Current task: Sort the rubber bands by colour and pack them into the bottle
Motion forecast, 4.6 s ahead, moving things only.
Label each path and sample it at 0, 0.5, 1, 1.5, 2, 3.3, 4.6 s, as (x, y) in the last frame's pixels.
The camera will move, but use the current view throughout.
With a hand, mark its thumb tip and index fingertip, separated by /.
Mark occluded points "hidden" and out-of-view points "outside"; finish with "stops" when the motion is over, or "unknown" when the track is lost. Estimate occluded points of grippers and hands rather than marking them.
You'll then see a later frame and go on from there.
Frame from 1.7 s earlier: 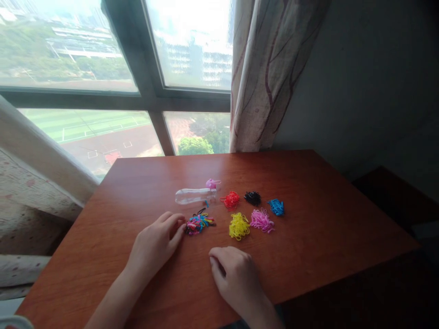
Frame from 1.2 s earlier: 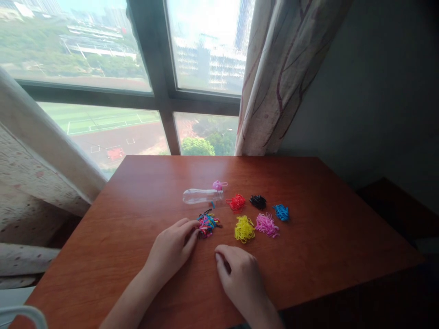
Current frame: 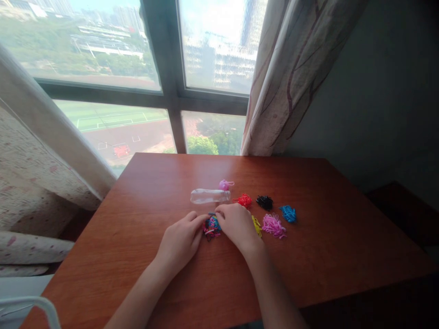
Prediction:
left hand: (201, 227)/(211, 220) (201, 227)/(207, 223) (201, 227)/(207, 223) (203, 235)/(203, 230) (208, 241)/(204, 245) (257, 198)/(258, 202) (193, 235)/(197, 234)
right hand: (219, 212)/(216, 215) (232, 226)/(230, 228) (230, 237)/(224, 241) (228, 251)/(221, 253) (227, 251)/(221, 255) (226, 250)/(222, 255) (225, 245)/(219, 245)

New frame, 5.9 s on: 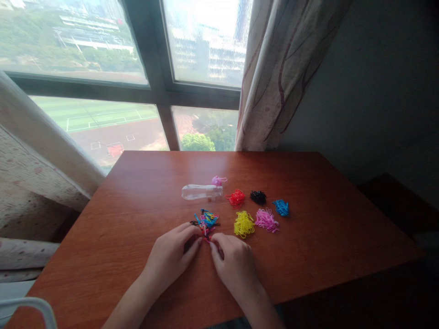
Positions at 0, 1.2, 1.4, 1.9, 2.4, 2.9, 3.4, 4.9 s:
pink rubber band: (208, 241) (212, 244) (218, 242) (272, 221) hidden hidden hidden hidden
red rubber band: hidden (208, 240) (207, 238) (206, 237) (209, 234) (234, 194) hidden hidden
left hand: (199, 239)/(203, 240) (199, 243)/(206, 242) (197, 242)/(204, 240) (199, 241)/(205, 240) (202, 236)/(207, 237) (232, 195)/(230, 199) (234, 192)/(233, 195) (196, 230)/(198, 230)
right hand: (216, 244)/(212, 249) (218, 247)/(214, 251) (226, 247)/(222, 252) (275, 222)/(274, 225) (260, 232)/(256, 232) (231, 249)/(226, 253) (232, 250)/(226, 253) (216, 238)/(212, 239)

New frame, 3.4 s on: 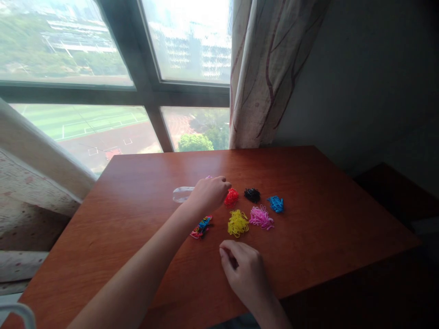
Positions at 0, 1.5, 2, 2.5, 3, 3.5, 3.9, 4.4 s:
black rubber band: hidden (204, 234) (204, 233) (208, 231) (257, 199) (254, 194) hidden hidden
left hand: (227, 192)/(226, 194) (189, 232)/(192, 232) stops
right hand: (226, 251)/(220, 254) (210, 240)/(206, 241) (210, 240)/(206, 239) (215, 236)/(211, 237) (261, 200)/(260, 202) (259, 196)/(257, 197) (252, 202)/(248, 204) (213, 240)/(208, 243)

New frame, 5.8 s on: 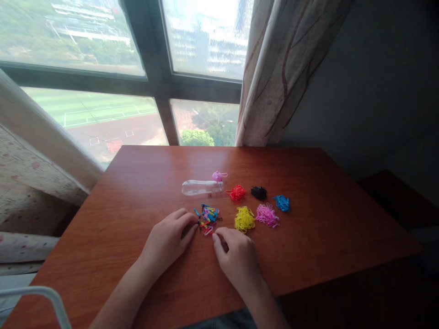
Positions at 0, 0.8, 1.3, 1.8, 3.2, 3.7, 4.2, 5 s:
black rubber band: (199, 223) (198, 219) (251, 190) (260, 185) hidden hidden hidden hidden
red rubber band: hidden hidden hidden hidden hidden (211, 236) (212, 235) (242, 192)
left hand: (195, 225)/(197, 227) (193, 222)/(196, 223) (245, 191)/(246, 192) (254, 184)/(253, 185) (197, 229)/(200, 231) (199, 233)/(206, 233) (203, 235)/(207, 236) (196, 231)/(202, 231)
right hand: (218, 236)/(215, 242) (218, 236)/(214, 242) (218, 236)/(214, 241) (218, 235)/(214, 241) (216, 236)/(213, 240) (217, 236)/(214, 239) (217, 235)/(215, 240) (246, 193)/(245, 195)

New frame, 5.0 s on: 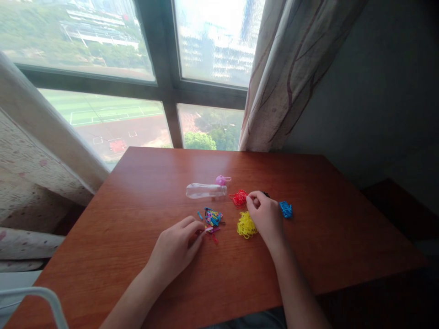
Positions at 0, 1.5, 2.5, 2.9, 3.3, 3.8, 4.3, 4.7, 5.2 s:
pink rubber band: (209, 230) (233, 224) hidden hidden hidden hidden hidden hidden hidden
red rubber band: (215, 241) hidden hidden hidden (220, 239) (245, 198) (244, 197) hidden hidden
left hand: (199, 234)/(205, 235) (226, 223)/(227, 226) (237, 212)/(238, 215) (203, 227)/(205, 227) (201, 232)/(204, 231) stops
right hand: (249, 198)/(248, 200) (223, 245)/(221, 251) (222, 244)/(220, 250) (223, 243)/(219, 249) (225, 241)/(221, 248) (250, 197)/(247, 199) (248, 197)/(245, 197) (235, 220)/(230, 222) (225, 243)/(219, 245)

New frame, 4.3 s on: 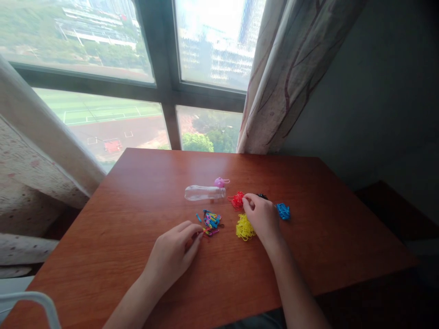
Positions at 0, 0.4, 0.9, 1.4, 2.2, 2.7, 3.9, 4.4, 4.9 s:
black rubber band: hidden hidden hidden hidden (202, 235) (257, 205) hidden hidden hidden
right hand: (246, 199)/(244, 199) (234, 222)/(229, 224) (224, 245)/(217, 248) (214, 245)/(209, 242) (210, 238)/(206, 240) (262, 209)/(260, 211) (236, 227)/(233, 231) (221, 244)/(218, 249) (221, 244)/(217, 250)

